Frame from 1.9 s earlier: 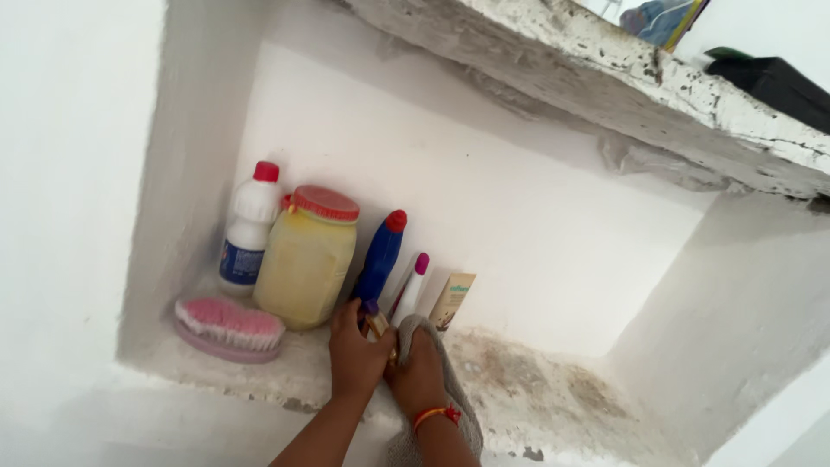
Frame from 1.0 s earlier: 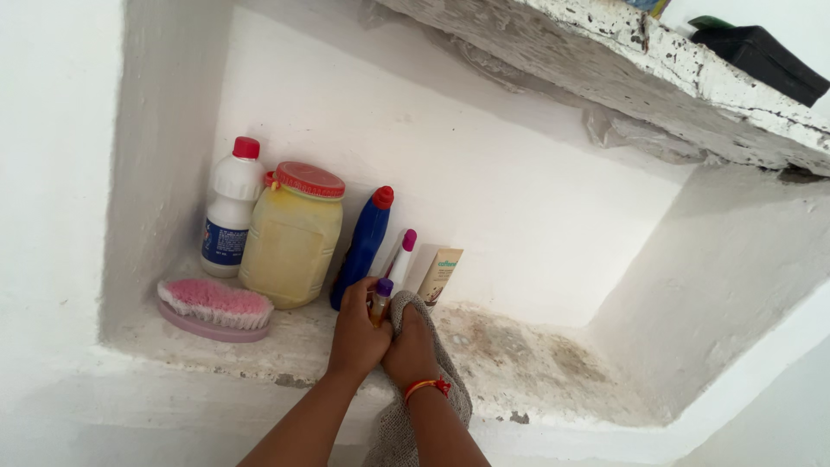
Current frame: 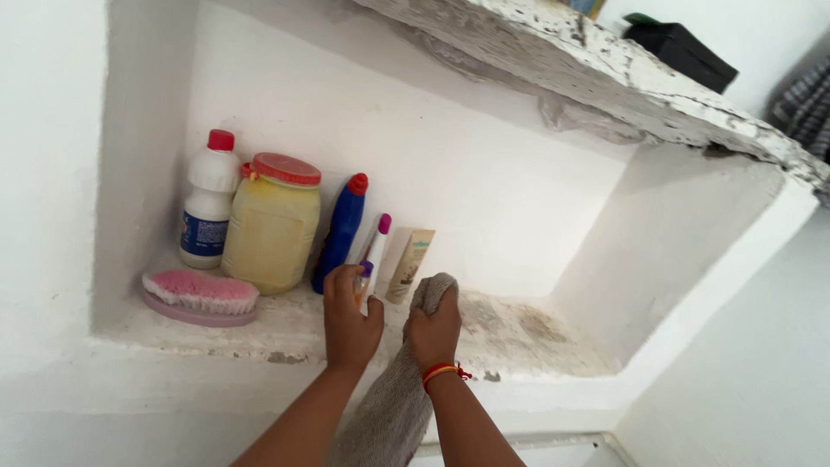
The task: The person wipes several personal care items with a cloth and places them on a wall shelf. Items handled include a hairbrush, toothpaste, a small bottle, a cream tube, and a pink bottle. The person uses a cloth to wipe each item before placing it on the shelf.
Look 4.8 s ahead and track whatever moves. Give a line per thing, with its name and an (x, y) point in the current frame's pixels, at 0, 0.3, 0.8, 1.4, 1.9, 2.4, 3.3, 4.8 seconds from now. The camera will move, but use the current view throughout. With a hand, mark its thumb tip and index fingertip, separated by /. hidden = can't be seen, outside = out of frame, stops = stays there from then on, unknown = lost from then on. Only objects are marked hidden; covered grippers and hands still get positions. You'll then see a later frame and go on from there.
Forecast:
grey knitted cloth: (396, 396) (471, 379) (649, 462) outside hidden hidden hidden hidden
small amber bottle with purple cap: (362, 285) (380, 291) stops
left hand: (371, 296)/(360, 267) (457, 335)/(458, 321) outside outside unknown
right hand: (419, 312)/(433, 286) (479, 333)/(480, 308) outside/(640, 424) outside unknown

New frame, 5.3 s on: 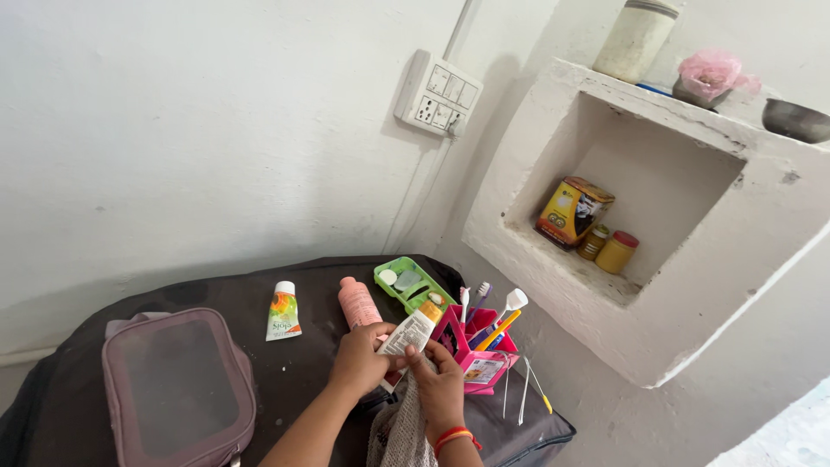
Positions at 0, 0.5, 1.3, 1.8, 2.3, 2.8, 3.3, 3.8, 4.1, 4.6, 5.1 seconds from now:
grey knitted cloth: (402, 428) (415, 435) outside outside hidden hidden hidden hidden hidden hidden hidden
white tube with gold cap: (410, 335) (431, 342) outside outside hidden hidden hidden hidden hidden hidden hidden
left hand: (405, 361)/(400, 334) (422, 385)/(423, 326) outside outside unknown
right hand: (414, 347)/(413, 340) (429, 390)/(433, 344) outside outside unknown

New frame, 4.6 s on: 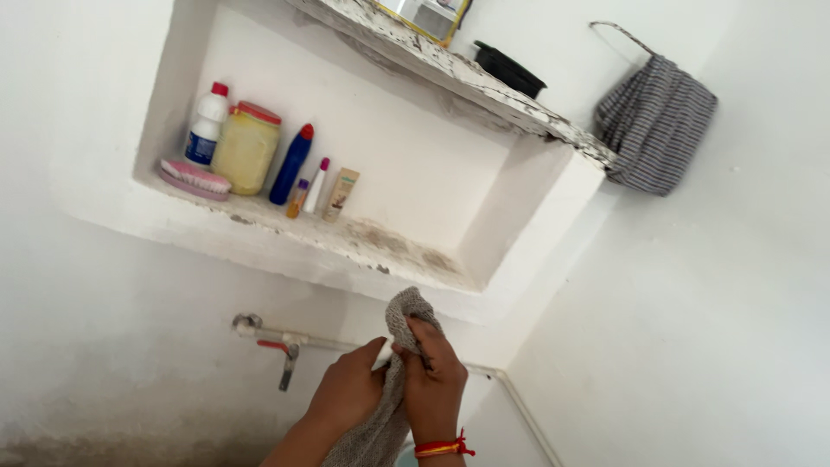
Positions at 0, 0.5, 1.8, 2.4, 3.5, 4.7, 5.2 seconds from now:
grey knitted cloth: (386, 402) (345, 297) (301, 225) (303, 240) (301, 243) (389, 319) (513, 452)
white tube with gold cap: (384, 354) (338, 242) (309, 155) (305, 172) (308, 177) (341, 197) (341, 197)
left hand: (385, 368)/(384, 336) (327, 273)/(333, 257) (305, 181)/(301, 169) (294, 194)/(300, 186) (295, 201)/(297, 196) (399, 291)/(394, 285) (532, 410)/(539, 418)
right hand: (405, 348)/(408, 317) (367, 261)/(370, 238) (310, 178)/(312, 168) (299, 200)/(301, 187) (305, 205)/(315, 195) (403, 280)/(413, 255) (540, 412)/(564, 370)

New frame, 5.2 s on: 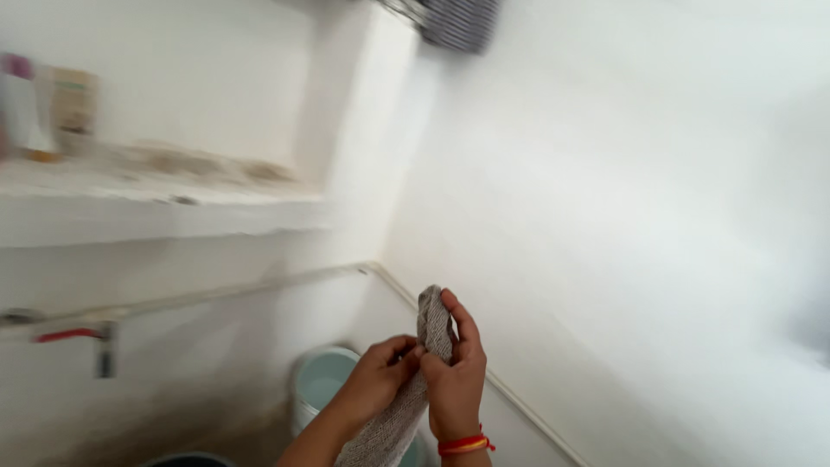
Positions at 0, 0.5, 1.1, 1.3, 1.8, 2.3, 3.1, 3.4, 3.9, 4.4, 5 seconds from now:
grey knitted cloth: (405, 409) outside outside outside hidden hidden hidden outside hidden hidden hidden
left hand: (418, 351)/(427, 354) (649, 451)/outside outside outside unknown
right hand: (425, 356)/(444, 297) outside/(693, 447) outside outside unknown

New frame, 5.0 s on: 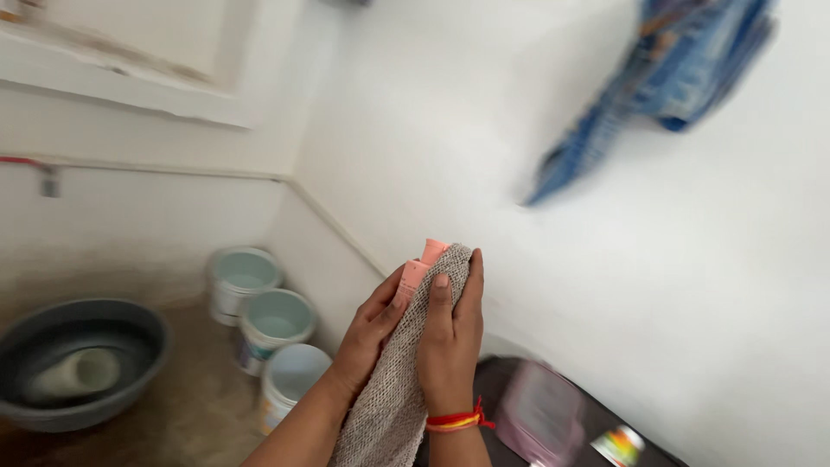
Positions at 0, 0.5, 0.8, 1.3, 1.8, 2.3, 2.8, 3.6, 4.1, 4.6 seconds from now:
grey knitted cloth: (393, 383) (187, 263) (131, 222) (164, 191) (222, 222) (213, 206) (66, 171) outside outside (10, 143)
pink bottle: (418, 275) (254, 180) (241, 140) (220, 134) (201, 129) (194, 140) (92, 78) outside outside outside
left hand: (401, 293)/(418, 266) (215, 176)/(249, 160) (177, 166)/(200, 152) (162, 138)/(185, 122) (185, 117)/(184, 99) (156, 95)/(174, 94) (4, 33)/(53, 44) outside outside outside
right hand: (444, 275)/(477, 253) (186, 189)/(244, 137) (129, 172)/(156, 118) (159, 124)/(188, 79) (226, 112)/(237, 93) (240, 150)/(222, 137) (92, 95)/(114, 74) outside outside outside

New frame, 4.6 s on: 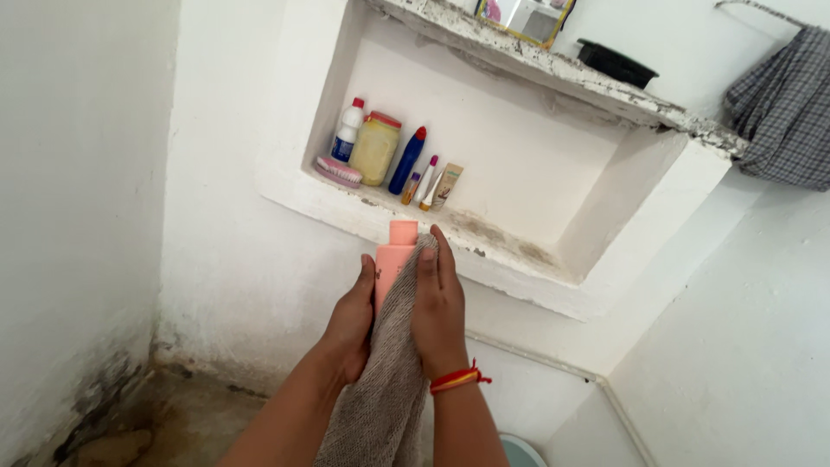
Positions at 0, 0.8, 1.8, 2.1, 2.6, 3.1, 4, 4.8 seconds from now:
grey knitted cloth: (386, 370) (362, 364) (326, 313) (322, 307) (347, 306) (351, 309) (358, 270) (360, 283)
pink bottle: (393, 265) (368, 236) (353, 238) (348, 229) (355, 231) (353, 227) (349, 245) (352, 244)
left hand: (367, 258)/(412, 270) (354, 244)/(388, 252) (350, 215)/(365, 214) (348, 209)/(361, 204) (345, 204)/(366, 202) (365, 213)/(362, 208) (349, 237)/(367, 249) (356, 233)/(363, 250)
right hand: (432, 247)/(437, 224) (389, 242)/(422, 215) (376, 276)/(383, 256) (374, 270)/(380, 247) (396, 266)/(372, 253) (382, 266)/(352, 251) (362, 237)/(392, 202) (377, 227)/(390, 211)

